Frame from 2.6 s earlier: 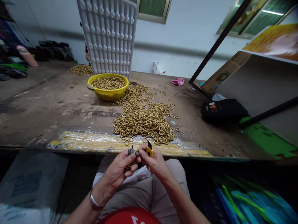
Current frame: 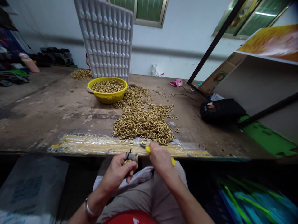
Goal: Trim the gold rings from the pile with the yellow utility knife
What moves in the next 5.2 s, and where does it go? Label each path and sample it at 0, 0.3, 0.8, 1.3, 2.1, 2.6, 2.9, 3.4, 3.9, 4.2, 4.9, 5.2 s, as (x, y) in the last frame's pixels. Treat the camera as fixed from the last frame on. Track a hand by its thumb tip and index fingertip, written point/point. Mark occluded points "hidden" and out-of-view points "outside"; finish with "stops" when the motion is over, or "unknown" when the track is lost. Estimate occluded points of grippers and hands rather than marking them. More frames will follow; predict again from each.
yellow utility knife: (149, 150) (145, 143) (146, 151) (146, 156) (151, 148) (155, 142) (158, 142) (154, 149) (153, 153) (152, 153) (145, 153) (147, 152)
bunch of gold rings: (128, 163) (126, 162) (124, 160) (124, 162) (126, 176) (126, 169) (125, 170) (129, 163) (129, 175) (128, 176) hidden hidden
gold ring: (144, 142) (141, 145) (135, 152) (134, 154) (137, 159) hidden hidden hidden hidden hidden hidden hidden
gold ring: hidden hidden hidden hidden hidden hidden (153, 142) (140, 150) (140, 156) (139, 155) (135, 154) (136, 154)
left hand: (137, 163)/(135, 167) (134, 158)/(133, 162) (134, 156)/(133, 155) (134, 158)/(135, 160) (137, 162)/(136, 168) (133, 158)/(134, 159) (132, 157)/(132, 163) (137, 149)/(136, 153) (141, 160)/(143, 162) (140, 158)/(140, 162) (133, 156)/(135, 157) (137, 159)/(138, 157)
right hand: (154, 150)/(151, 151) (148, 144)/(146, 144) (136, 147)/(140, 151) (136, 149)/(140, 157) (155, 151)/(152, 151) (156, 143)/(157, 143) (157, 141)/(158, 144) (143, 147)/(145, 151) (141, 151)/(142, 155) (141, 152)/(142, 158) (138, 154)/(134, 154) (139, 153)/(136, 153)

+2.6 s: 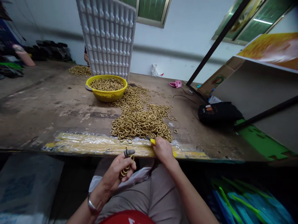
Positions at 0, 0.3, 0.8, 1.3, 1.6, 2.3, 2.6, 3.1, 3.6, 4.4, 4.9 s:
yellow utility knife: (154, 142) (157, 142) (154, 150) (152, 154) (151, 154) (144, 153) (146, 153) (141, 159) (153, 146) (147, 158) (144, 164)
bunch of gold rings: (125, 170) (123, 170) (128, 164) (128, 176) (127, 177) hidden hidden hidden hidden hidden hidden
gold ring: hidden (152, 143) (139, 151) (140, 156) (139, 156) (134, 154) (135, 154) (135, 157) (135, 157) (135, 157) (135, 163)
left hand: (132, 159)/(133, 159) (131, 157)/(131, 163) (136, 150)/(136, 153) (141, 160)/(142, 163) (140, 158)/(139, 162) (132, 157)/(134, 157) (136, 159)/(137, 158) (137, 156)/(138, 156) (134, 156)/(135, 159) (135, 160)/(136, 154) (137, 161)/(134, 164)
right hand: (154, 143)/(156, 144) (156, 141)/(157, 145) (143, 147)/(144, 151) (141, 151)/(141, 155) (141, 152)/(141, 159) (138, 154)/(133, 154) (138, 153)/(135, 153) (147, 160)/(139, 154) (155, 149)/(152, 151) (140, 158)/(139, 160) (146, 163)/(139, 158)

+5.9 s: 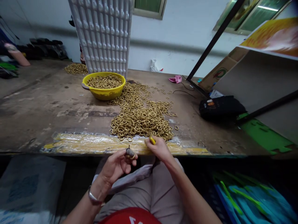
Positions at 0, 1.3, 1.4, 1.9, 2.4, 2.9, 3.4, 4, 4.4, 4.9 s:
yellow utility knife: (153, 141) (142, 142) (137, 141) (134, 139) (141, 152) (142, 155) (140, 155) (140, 155) (159, 140) (152, 138)
gold ring: (130, 139) (130, 139) (129, 140) (126, 142) (127, 148) (132, 153) (132, 156) (132, 157) hidden hidden
left hand: (129, 151)/(133, 155) (125, 160)/(125, 163) (123, 158)/(122, 162) (121, 151)/(121, 157) (128, 151)/(130, 153) (133, 154)/(132, 158) (133, 155)/(133, 156) (132, 156)/(131, 159) (129, 157)/(126, 164) (131, 170)/(128, 170)
right hand: (147, 141)/(149, 146) (145, 144)/(143, 144) (139, 142)/(138, 142) (130, 140)/(131, 144) (133, 144)/(135, 148) (137, 154)/(136, 156) (142, 152)/(138, 153) (141, 150)/(139, 152) (160, 142)/(159, 144) (154, 138)/(152, 137)

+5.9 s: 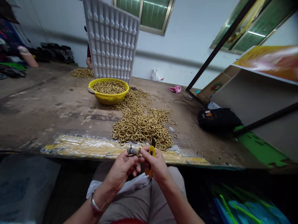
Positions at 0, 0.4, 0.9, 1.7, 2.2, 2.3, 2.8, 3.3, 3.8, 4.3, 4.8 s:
yellow utility knife: (151, 156) (150, 159) (144, 165) (152, 140) (153, 153) (153, 155) (147, 164) (147, 146) (150, 154) (148, 158) (145, 164)
gold ring: (139, 151) (138, 157) (137, 164) hidden hidden hidden hidden hidden hidden hidden hidden
gold ring: hidden hidden hidden (144, 145) (139, 154) (139, 157) (139, 162) hidden hidden hidden hidden
gold ring: hidden hidden hidden hidden hidden hidden hidden hidden (138, 151) (137, 156) (138, 162)
left hand: (140, 157)/(141, 155) (140, 163)/(139, 161) (138, 164)/(135, 169) (130, 153)/(132, 156) (137, 155)/(139, 158) (138, 158)/(140, 161) (141, 163)/(139, 166) (136, 158)/(132, 165) (137, 156)/(134, 152) (137, 159)/(136, 159) (142, 161)/(138, 164)
right hand: (142, 149)/(142, 155) (139, 155)/(139, 162) (148, 162)/(142, 162) (148, 139)/(150, 144) (142, 151)/(145, 158) (142, 153)/(144, 161) (150, 162)/(144, 162) (148, 147)/(148, 147) (140, 147)/(143, 151) (139, 156)/(143, 164) (150, 161)/(145, 161)

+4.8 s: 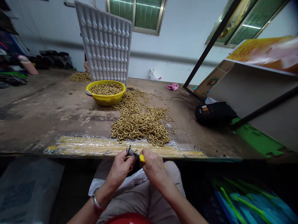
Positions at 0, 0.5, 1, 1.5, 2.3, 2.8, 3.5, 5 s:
yellow utility knife: (142, 159) (151, 138) (149, 139) (147, 142) (146, 155) (142, 158) (151, 141) (143, 159)
left hand: (137, 155)/(135, 158) (132, 154)/(129, 158) (131, 151)/(130, 157) (133, 155)/(131, 158) (136, 154)/(136, 156) (138, 154)/(134, 158) (130, 150)/(129, 154) (139, 155)/(137, 158)
right hand: (147, 156)/(142, 157) (151, 139)/(152, 139) (150, 141)/(150, 141) (149, 143)/(148, 144) (138, 150)/(138, 157) (147, 158)/(141, 157) (153, 142)/(153, 143) (147, 158)/(141, 156)

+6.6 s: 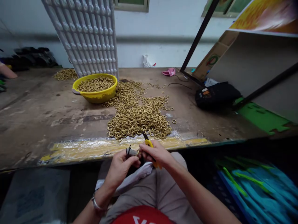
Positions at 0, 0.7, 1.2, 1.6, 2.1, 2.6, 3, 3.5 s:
yellow utility knife: (150, 146) (159, 141) (156, 138) (154, 145) (151, 152) (148, 154) (146, 154) (149, 150)
gold ring: (138, 153) (140, 161) hidden hidden hidden hidden hidden hidden
gold ring: hidden hidden hidden (142, 143) (141, 151) (139, 153) stops
left hand: (138, 158)/(139, 158) (141, 165)/(139, 172) (137, 155)/(136, 155) (139, 150)/(137, 152) (138, 155)/(140, 154) (140, 156)/(141, 157) (142, 153)/(140, 157) (137, 155)/(136, 159)
right hand: (139, 144)/(143, 155) (161, 142)/(159, 144) (159, 140)/(157, 140) (144, 139)/(147, 144) (140, 148)/(144, 151) (146, 155)/(146, 158) (149, 153)/(145, 153) (138, 150)/(138, 153)

